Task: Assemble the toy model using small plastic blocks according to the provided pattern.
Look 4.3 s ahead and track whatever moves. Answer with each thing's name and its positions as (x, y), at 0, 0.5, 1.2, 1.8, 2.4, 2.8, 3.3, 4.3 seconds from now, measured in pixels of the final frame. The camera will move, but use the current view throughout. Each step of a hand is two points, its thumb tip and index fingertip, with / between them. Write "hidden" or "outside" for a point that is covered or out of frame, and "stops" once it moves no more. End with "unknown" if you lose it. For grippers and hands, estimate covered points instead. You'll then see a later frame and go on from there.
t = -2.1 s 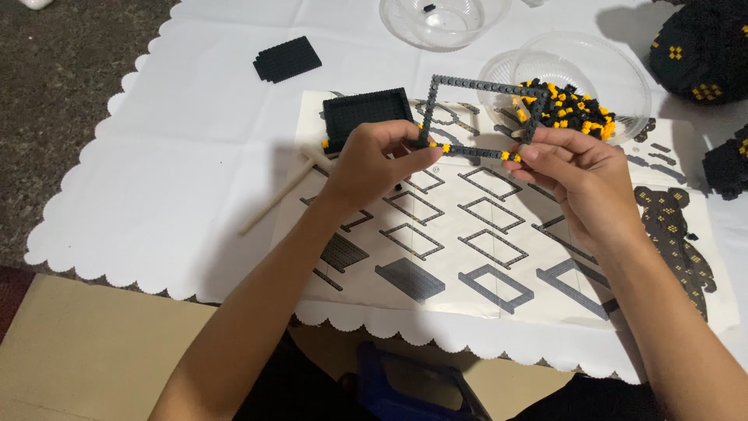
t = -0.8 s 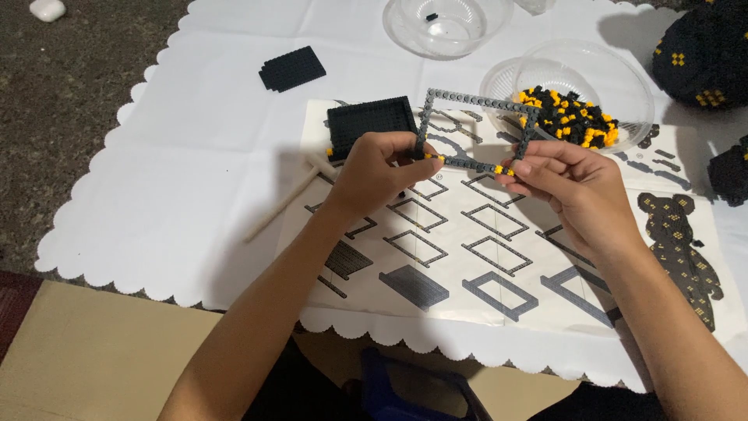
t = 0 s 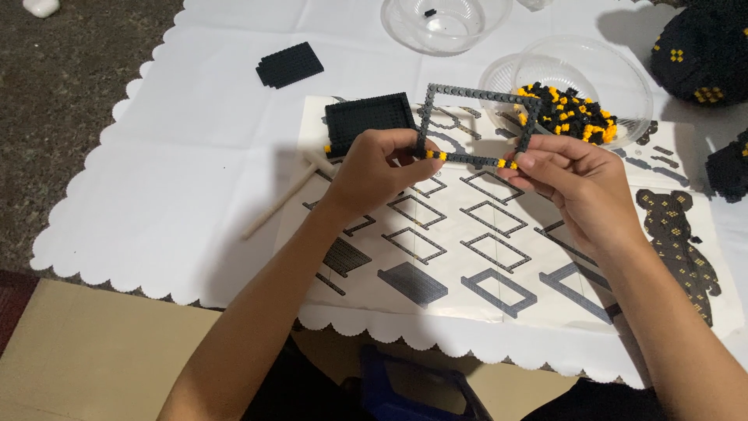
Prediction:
black and yellow rectangular block frame: (478, 126) (478, 125) (478, 125) (478, 125) (486, 123) (489, 126) (498, 134) (484, 128)
left hand: (440, 165)/(440, 163) (442, 165)/(438, 168) (441, 158)/(440, 163) (441, 156)/(439, 164) (447, 158)/(446, 157) (452, 162)/(450, 157) (460, 171)/(458, 168) (462, 170)/(457, 165)
right hand: (524, 162)/(524, 143) (526, 161)/(523, 144) (525, 161)/(525, 145) (526, 161)/(526, 144) (493, 179)/(480, 165) (492, 172)/(476, 168) (492, 173)/(482, 160) (487, 176)/(482, 155)

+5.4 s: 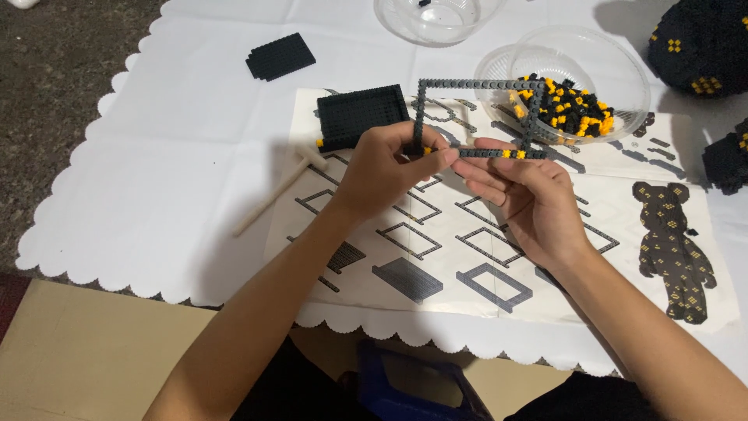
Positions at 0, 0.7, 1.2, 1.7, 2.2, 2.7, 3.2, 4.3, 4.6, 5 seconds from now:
black and yellow rectangular block frame: (478, 118) (471, 111) (471, 113) (476, 109) (479, 107) (479, 107) (495, 126) (499, 129) (497, 125) (504, 135)
left hand: (453, 158)/(450, 156) (444, 154)/(442, 156) (447, 155)/(445, 156) (439, 126)/(441, 153) (424, 113)/(443, 139) (437, 122)/(438, 153) (457, 165)/(457, 166) (456, 163)/(453, 163) (456, 161)/(453, 163) (457, 168)/(457, 175)
right hand: (499, 163)/(472, 146) (522, 141)/(495, 150) (522, 144)/(498, 146) (524, 142)/(500, 142) (526, 139)/(500, 140) (529, 139)/(504, 139) (488, 161)/(477, 154) (496, 170)/(483, 160) (478, 183)/(477, 147) (468, 177)/(471, 160)

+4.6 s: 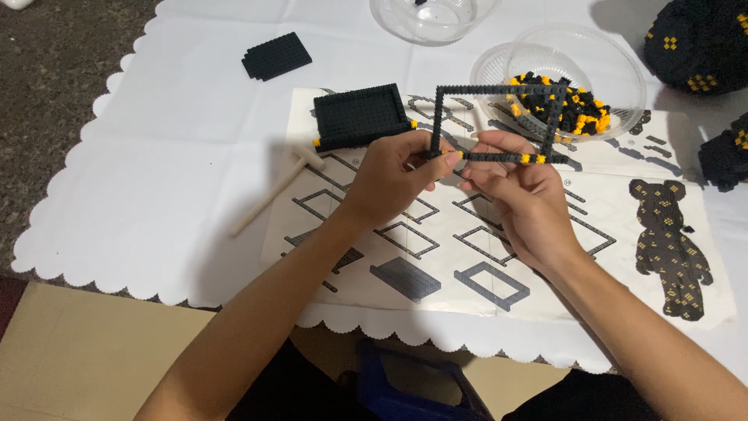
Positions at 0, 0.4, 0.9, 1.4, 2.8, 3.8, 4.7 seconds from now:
black and yellow rectangular block frame: (497, 123) (503, 132) (506, 135) (505, 124) (475, 104) (411, 160) (412, 161)
left hand: (456, 159)/(453, 161) (457, 166)/(456, 173) (462, 167)/(459, 169) (467, 162)/(465, 168) (439, 136)/(434, 144) (447, 145)/(443, 111) (455, 162)/(464, 146)
right hand: (478, 181)/(477, 144) (467, 175)/(470, 158) (465, 171)/(470, 158) (478, 170)/(480, 144) (473, 169)/(471, 151) (463, 176)/(453, 180) (461, 178)/(452, 175)

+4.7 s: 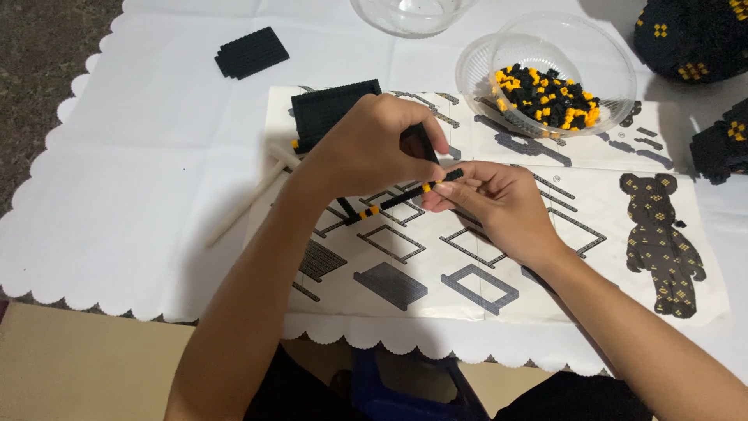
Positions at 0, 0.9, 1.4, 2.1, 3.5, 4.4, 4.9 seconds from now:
left hand: (431, 172)/(439, 155) (427, 170)/(441, 139) (427, 178)/(438, 163) (432, 174)/(442, 158) stops
right hand: (438, 188)/(430, 183) (427, 201)/(424, 190) (426, 204)/(425, 202) (435, 200)/(430, 202) stops

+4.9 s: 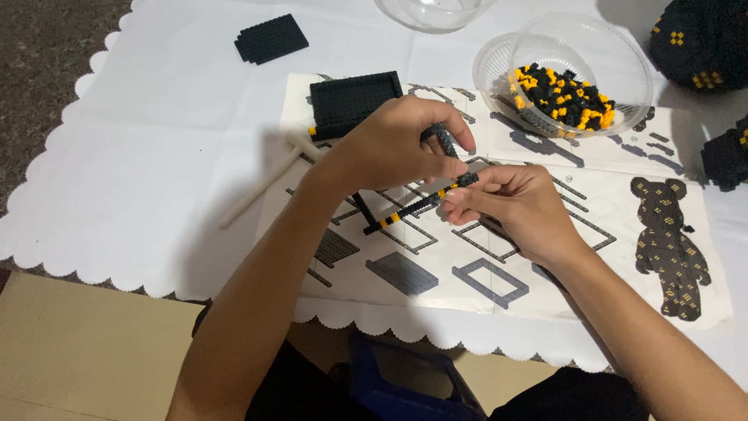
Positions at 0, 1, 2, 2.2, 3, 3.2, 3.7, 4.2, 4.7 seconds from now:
black and yellow rectangular block frame: (402, 175) (402, 177) (403, 179) (403, 179) (400, 181) (401, 182) (408, 172) (438, 181) (491, 152)
left hand: (453, 170)/(467, 152) (454, 168)/(466, 154) (456, 171)/(462, 156) (454, 173)/(462, 161) (453, 176)/(461, 164) (450, 175)/(461, 161) (459, 166)/(473, 151) (487, 164)/(512, 113) (469, 107)/(451, 136)
right hand: (449, 197)/(450, 197) (450, 195)/(451, 198) (450, 199)/(450, 197) (451, 199)/(451, 197) (451, 199)/(447, 198) (450, 200)/(447, 201) (450, 192)/(441, 183) (432, 222)/(425, 198) (475, 174)/(479, 151)

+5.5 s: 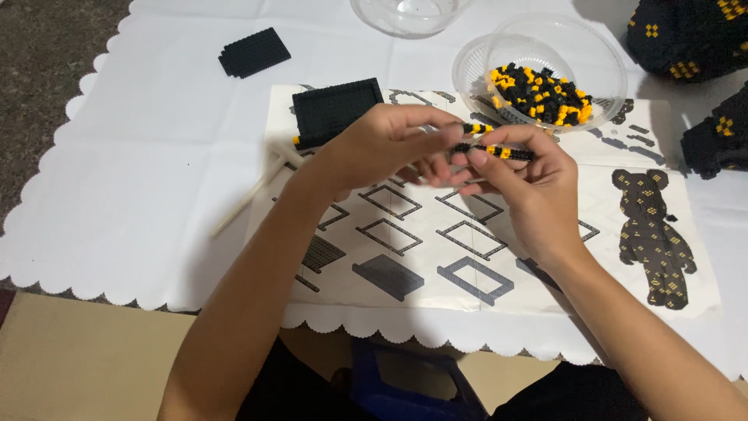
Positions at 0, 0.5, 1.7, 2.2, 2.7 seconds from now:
black and yellow rectangular block frame: (491, 140) (457, 134) (521, 100) stops
left hand: (458, 133)/(467, 131) (429, 151)/(431, 113) (469, 141)/(467, 99) stops
right hand: (471, 155)/(483, 141) (459, 167)/(451, 158) (502, 141)/(504, 128) (503, 142)/(501, 131) (499, 144)/(499, 134)

